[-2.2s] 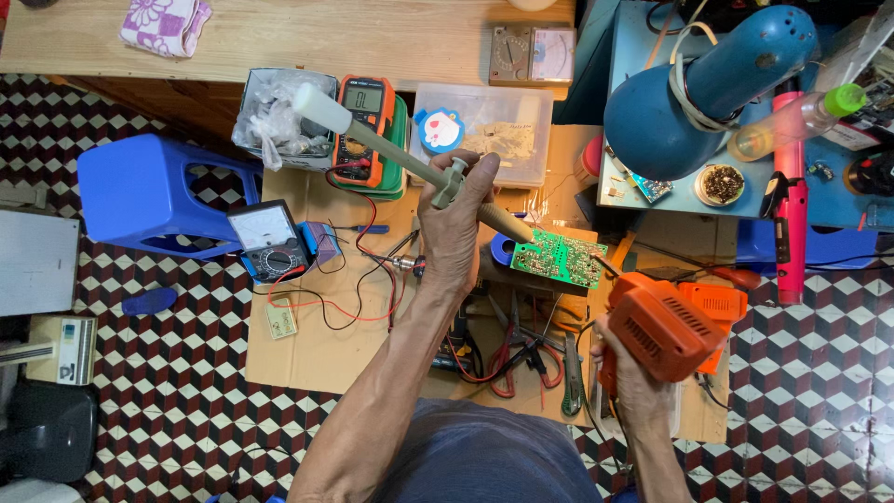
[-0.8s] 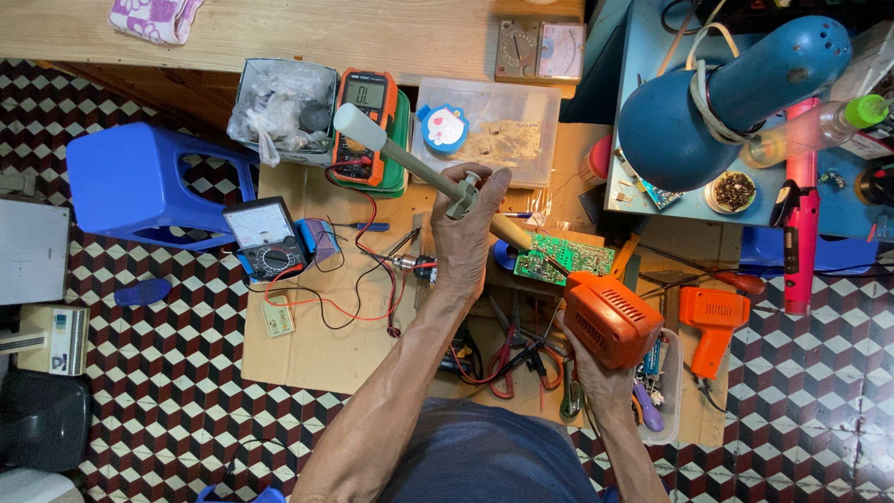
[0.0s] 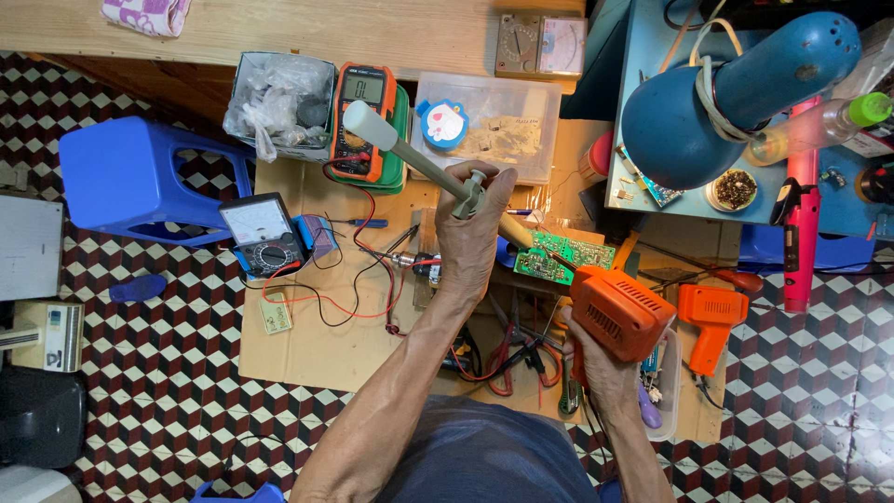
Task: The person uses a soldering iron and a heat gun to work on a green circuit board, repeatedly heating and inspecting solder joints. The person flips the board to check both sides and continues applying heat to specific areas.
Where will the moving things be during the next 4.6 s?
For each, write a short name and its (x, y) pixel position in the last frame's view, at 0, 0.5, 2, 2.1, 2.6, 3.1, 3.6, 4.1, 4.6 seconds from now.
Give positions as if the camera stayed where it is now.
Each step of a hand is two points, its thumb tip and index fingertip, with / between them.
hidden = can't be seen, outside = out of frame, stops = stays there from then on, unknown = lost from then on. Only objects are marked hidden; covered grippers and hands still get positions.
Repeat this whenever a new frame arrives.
grey and beige desoldering pump: (447, 183) (446, 183) (443, 166) (447, 167) (448, 162) (465, 152) (469, 149) (473, 169) (470, 210)
orange soldering gun: (617, 314) (617, 309) (614, 315) (613, 314) (614, 314) (614, 314) (615, 313) (616, 314) (672, 370)
left hand: (509, 180)/(495, 174) (506, 180)/(492, 173) (508, 172)/(493, 161) (514, 172)/(497, 164) (521, 168)/(505, 159) (532, 162)/(517, 157) (536, 163)/(522, 157) (538, 176)/(518, 179) (476, 244)/(470, 206)
right hand: (568, 321)/(570, 314) (568, 320)/(571, 313) (564, 324)/(566, 323) (563, 324)/(566, 323) (563, 319)/(567, 315) (564, 320)/(567, 316) (565, 320)/(568, 314) (565, 319)/(568, 316) (611, 365)/(623, 344)

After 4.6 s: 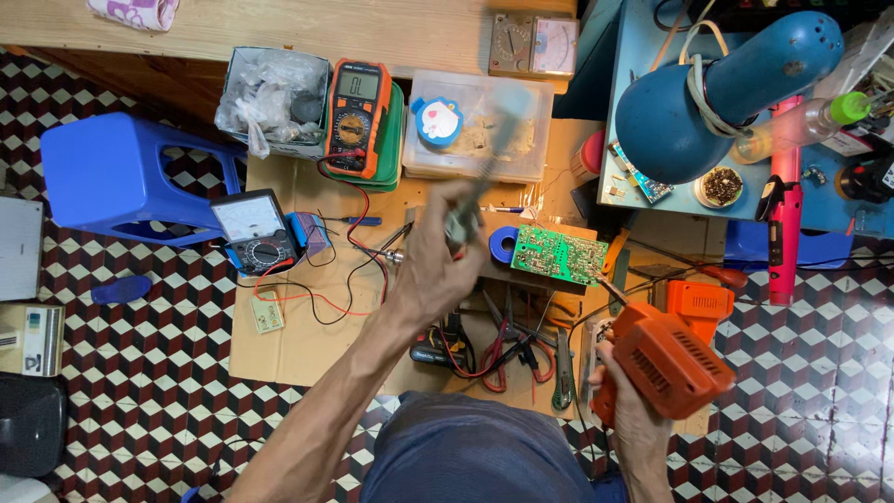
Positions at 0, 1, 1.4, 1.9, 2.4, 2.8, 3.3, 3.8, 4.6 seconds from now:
grey and beige desoldering pump: (469, 203) (521, 425) (517, 410) (434, 268) (397, 234) (393, 225) (403, 224) (424, 168) (450, 168)
orange soldering gun: (665, 361) (690, 396) (671, 408) (644, 354) (774, 281) (764, 266) (763, 267) (620, 339) (603, 328)
left hand: (475, 237)/(469, 199) (545, 442)/(557, 421) (543, 434)/(555, 417) (467, 288)/(449, 268) (437, 234)/(437, 226) (432, 226)/(433, 222) (448, 225)/(448, 220) (504, 178)/(481, 164) (515, 175)/(500, 166)
right hand: (606, 358)/(617, 337) (618, 388)/(611, 358) (603, 396)/(594, 373) (591, 361)/(597, 350) (714, 272)/(741, 263) (714, 259)/(739, 249) (714, 263)/(754, 250) (574, 340)/(601, 315) (561, 346)/(586, 319)

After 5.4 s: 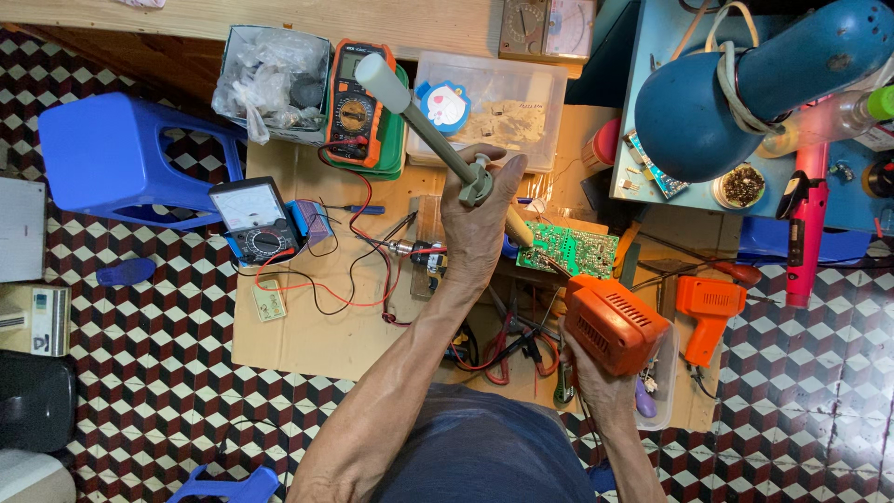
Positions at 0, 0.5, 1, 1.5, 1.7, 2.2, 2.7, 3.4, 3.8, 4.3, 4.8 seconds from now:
grey and beige desoldering pump: (451, 159) (450, 156) (450, 154) (450, 153) (448, 152) (448, 153) (445, 151) (441, 174) (444, 177) (441, 188) (373, 207)
orange soldering gun: (615, 324) (618, 324) (611, 327) (616, 324) (616, 325) (618, 323) (618, 324) (622, 324) (623, 322) (623, 323) (678, 384)
left hand: (519, 168)/(504, 159) (518, 166)/(504, 157) (519, 165)/(504, 156) (519, 164)/(503, 154) (517, 163)/(501, 154) (516, 164)/(501, 154) (514, 162)/(498, 151) (513, 176)/(493, 163) (515, 180)/(495, 169) (513, 190)/(492, 192) (447, 197)/(411, 166)
right hand: (561, 337)/(565, 330) (567, 335)/(568, 320) (572, 346)/(583, 326) (574, 344)/(593, 317) (575, 345)/(590, 318) (574, 338)/(588, 315) (581, 345)/(584, 318) (599, 338)/(583, 319) (594, 338)/(581, 320) (587, 342)/(582, 319) (619, 368)/(627, 352)

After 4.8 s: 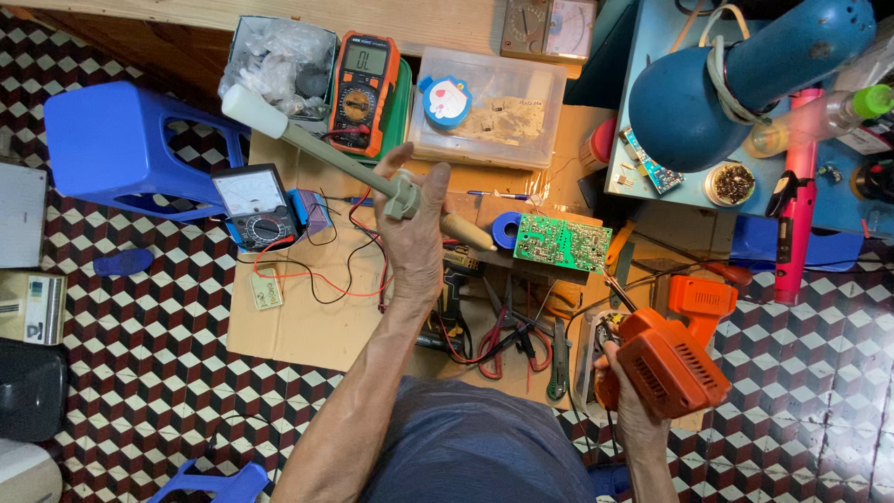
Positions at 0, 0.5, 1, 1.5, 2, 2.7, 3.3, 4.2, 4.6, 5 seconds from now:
grey and beige desoldering pump: (374, 182) (395, 237) (377, 237) stops
orange soldering gun: (666, 365) (632, 380) (622, 369) stops
green circuit board: (563, 243) (563, 243) (563, 243) (573, 230) (539, 202) (566, 223) (578, 229) (434, 284) (490, 255) (572, 242)
left hand: (446, 174)/(412, 146) (410, 253)/(386, 221) (539, 273)/(553, 202) (549, 269)/(549, 208) (504, 217)/(529, 234) (529, 237)/(544, 260) (542, 245)/(545, 268) (417, 291)/(425, 285) (485, 293)/(450, 244) (550, 270)/(568, 209)
right hand: (610, 356)/(619, 342) (627, 398)/(669, 386) (629, 399)/(662, 371) (592, 305)/(586, 297) (549, 256)/(550, 240) (554, 270)/(555, 252) (560, 274)/(563, 262) (507, 119)/(505, 122) (592, 165)/(585, 158) (647, 353)/(643, 347)

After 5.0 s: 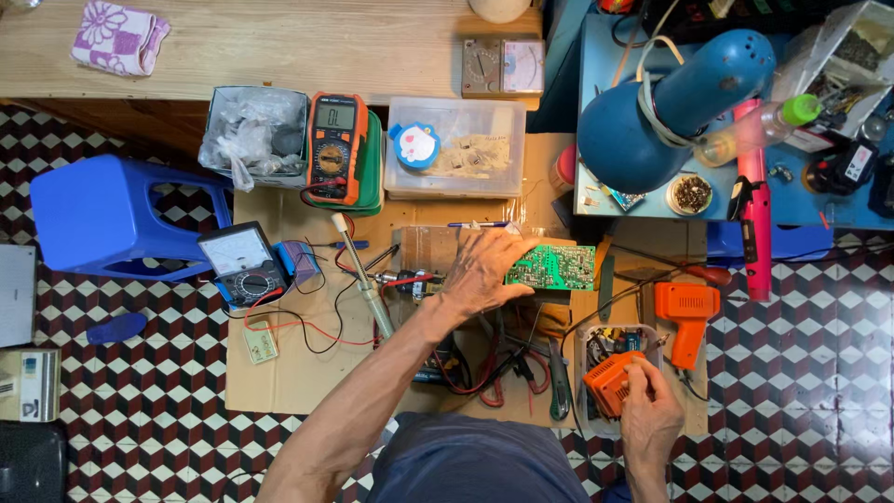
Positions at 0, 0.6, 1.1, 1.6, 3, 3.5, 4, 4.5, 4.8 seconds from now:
grey and beige desoldering pump: (363, 279) (363, 279) (366, 290) (350, 301) (391, 283) (395, 284) (417, 282) (500, 373) (513, 407)
orange soldering gun: (612, 383) (612, 383) (612, 383) (617, 382) (716, 280) (721, 279) (723, 283) (668, 349) (671, 380)
left hand: (530, 296)/(539, 238) (416, 269)/(390, 243) (389, 298)/(353, 296) (381, 321)/(366, 309) (421, 288)/(428, 314) (420, 291)/(428, 316) (457, 302)/(435, 300) (496, 368)/(507, 351) (518, 410)/(532, 385)
right hand: (636, 366)/(632, 360) (616, 384)/(613, 375) (660, 390)/(670, 384) (629, 423)/(661, 389) (682, 276)/(709, 257) (686, 277)/(706, 264) (688, 276)/(715, 261) (601, 359)/(604, 329) (590, 383)/(588, 349)

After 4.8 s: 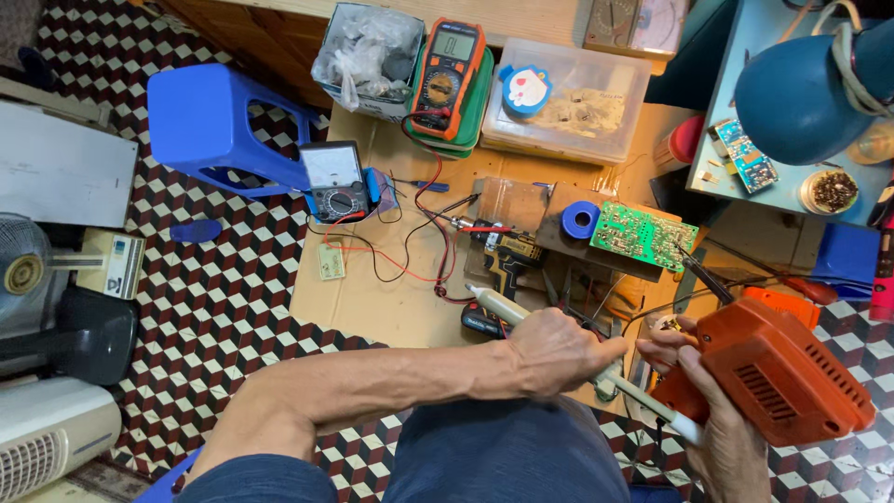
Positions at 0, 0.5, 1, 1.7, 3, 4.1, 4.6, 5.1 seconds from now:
grey and beige desoldering pump: (584, 363) (576, 358) (522, 303) (532, 122) (556, 119) (553, 119) (549, 119) (545, 118)
orange soldering gun: (771, 372) (730, 381) (809, 386) (712, 330) (688, 294) (688, 288) (697, 283) (700, 285)
left hand: (592, 366)/(612, 345) (605, 375)/(613, 364) (531, 314)/(522, 284) (607, 132)/(588, 128) (625, 122)/(607, 120) (619, 122)/(601, 122) (614, 121)/(600, 121) (610, 120)/(595, 122)
right hand: (686, 351)/(686, 319) (652, 355)/(660, 325) (723, 353)/(733, 326) (650, 327)/(649, 321) (635, 296)/(636, 295) (631, 293)/(634, 287) (640, 281)/(633, 279) (641, 284)/(640, 285)

